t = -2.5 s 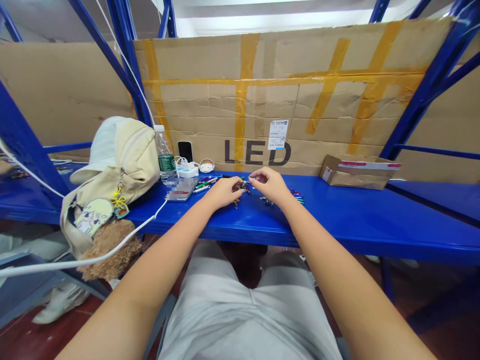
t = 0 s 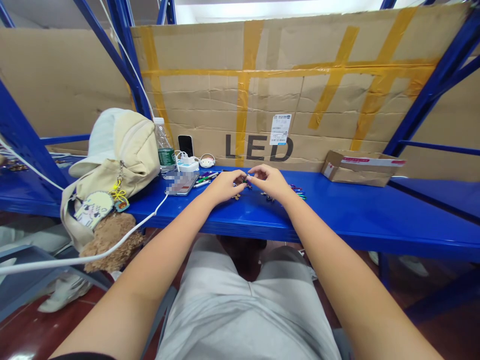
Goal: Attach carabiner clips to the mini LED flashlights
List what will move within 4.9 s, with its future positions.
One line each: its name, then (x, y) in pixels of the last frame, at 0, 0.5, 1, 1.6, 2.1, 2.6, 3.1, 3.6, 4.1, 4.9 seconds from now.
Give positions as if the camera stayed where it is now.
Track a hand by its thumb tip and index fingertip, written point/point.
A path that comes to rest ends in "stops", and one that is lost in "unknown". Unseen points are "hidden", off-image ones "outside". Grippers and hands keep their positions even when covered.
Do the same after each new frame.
green mini LED flashlight: (245, 180) (245, 180) (245, 186) (247, 187) (246, 186) (248, 182) (247, 180) (247, 181) (247, 179) (207, 182)
metal carabiner clip with end cap: hidden (267, 195) (256, 184) (253, 186) (252, 186) (253, 183) (253, 181) (251, 183) (252, 182) hidden
left hand: (245, 185)/(249, 180) (243, 186)/(246, 180) (245, 190)/(250, 186) (248, 187)/(252, 186) (247, 186)/(251, 187) (248, 182)/(249, 182) (246, 182)/(248, 178) (247, 183)/(249, 183) (247, 180)/(250, 175) (213, 186)/(211, 185)
right hand: (249, 177)/(249, 173) (263, 196)/(273, 196) (255, 185)/(256, 183) (251, 187)/(251, 185) (251, 186)/(250, 187) (250, 183)/(257, 191) (248, 183)/(252, 188) (249, 180)/(252, 194) (252, 172)/(253, 189) (258, 183)/(261, 182)

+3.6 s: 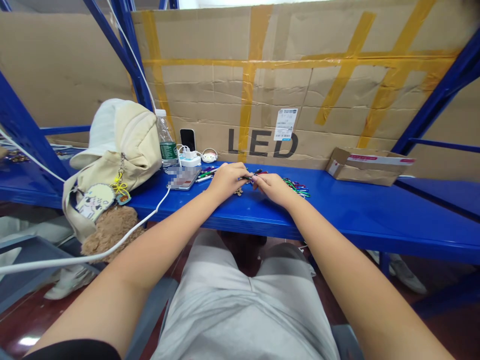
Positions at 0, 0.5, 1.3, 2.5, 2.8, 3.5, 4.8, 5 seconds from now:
green mini LED flashlight: (250, 177) (251, 174) (209, 177) hidden hidden hidden hidden hidden
silver mini LED flashlight: hidden hidden hidden hidden hidden (220, 172) (241, 173) (245, 177)
left hand: (251, 179)/(252, 179) (250, 176)/(254, 171) (215, 181)/(213, 180) (228, 178)/(230, 174) (212, 173)/(208, 175) (219, 175)/(218, 175) (241, 180)/(244, 176) (246, 183)/(248, 179)
right hand: (252, 176)/(255, 190) (255, 167)/(256, 185) (262, 179)/(264, 178) (244, 195)/(245, 195) (248, 190)/(247, 190) (252, 183)/(247, 182) (254, 176)/(249, 169) (252, 176)/(248, 172)

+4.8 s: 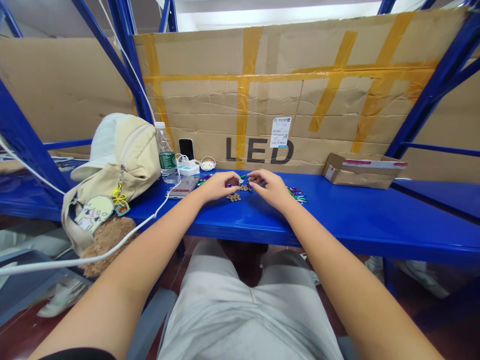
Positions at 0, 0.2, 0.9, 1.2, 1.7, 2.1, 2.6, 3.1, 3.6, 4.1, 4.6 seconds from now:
right hand: (252, 183)/(247, 177) (250, 184)/(246, 180) (251, 184)/(248, 179) (247, 196)/(241, 193) (241, 199)/(240, 199) (247, 181)/(246, 180) (247, 186)/(244, 186) (242, 196)/(237, 193) (249, 181)/(248, 181) (246, 183)/(244, 185) (246, 185)/(248, 184)

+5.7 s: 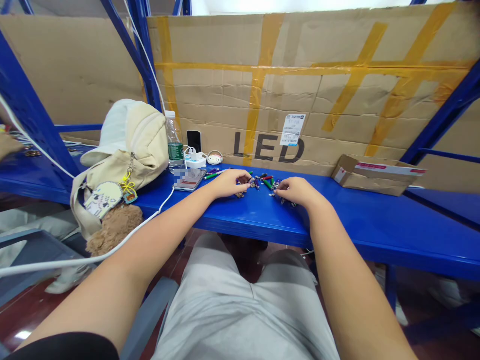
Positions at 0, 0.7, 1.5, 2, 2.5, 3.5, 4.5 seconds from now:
metal carabiner clip with end cap: (277, 191) (277, 185) (261, 176) (261, 178) (260, 180) stops
left hand: (250, 186)/(252, 183) (250, 188)/(253, 186) (256, 180)/(258, 179) (257, 181)/(260, 181) (256, 184)/(260, 182) (258, 185)/(262, 181) (255, 184)/(257, 185)
right hand: (277, 192)/(278, 194) (277, 186)/(277, 190) (261, 175)/(264, 181) (261, 176)/(266, 183) (260, 178)/(263, 187) (260, 176)/(261, 189) (261, 185)/(261, 187)

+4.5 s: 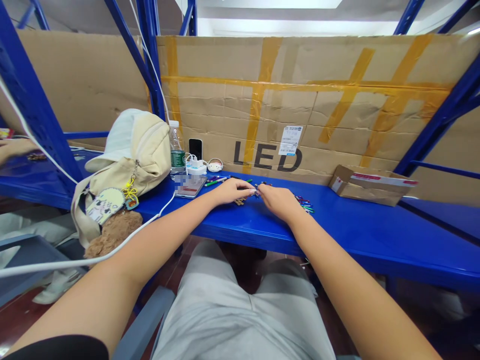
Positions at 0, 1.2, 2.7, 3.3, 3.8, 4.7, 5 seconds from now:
silver mini LED flashlight: (253, 188) (221, 178) hidden hidden hidden hidden hidden
left hand: (255, 192)/(257, 193) (222, 176)/(220, 176) (250, 189)/(250, 185) (252, 192)/(252, 188) (253, 198)/(253, 193) (248, 183)/(246, 178) (253, 196)/(254, 191)
right hand: (261, 194)/(261, 195) (275, 184)/(276, 191) (247, 201)/(247, 203) (258, 183)/(257, 184) (254, 189)/(251, 188) (245, 200)/(247, 201) (254, 187)/(253, 185)

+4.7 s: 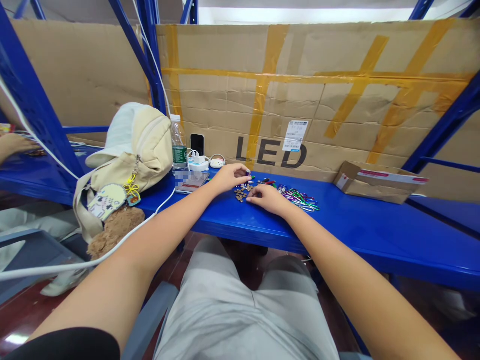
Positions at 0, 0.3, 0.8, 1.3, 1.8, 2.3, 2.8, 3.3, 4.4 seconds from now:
purple mini LED flashlight: (248, 174) (253, 184) (249, 174) (249, 175) (253, 184) (250, 182) (252, 186) (250, 179) (252, 183)
left hand: (251, 180)/(249, 175) (257, 192)/(257, 188) (252, 180)/(250, 174) (253, 181)/(250, 176) (256, 191)/(255, 186) (255, 187)/(252, 182) (255, 193)/(254, 188) (253, 186)/(251, 179) (254, 189)/(254, 180)
right hand: (248, 197)/(250, 198) (257, 183)/(256, 182) (252, 192)/(251, 189) (248, 199)/(247, 199) (257, 185)/(256, 185) (255, 197)/(254, 196) (257, 185)/(254, 185) (277, 188)/(277, 188) (283, 201)/(285, 203)

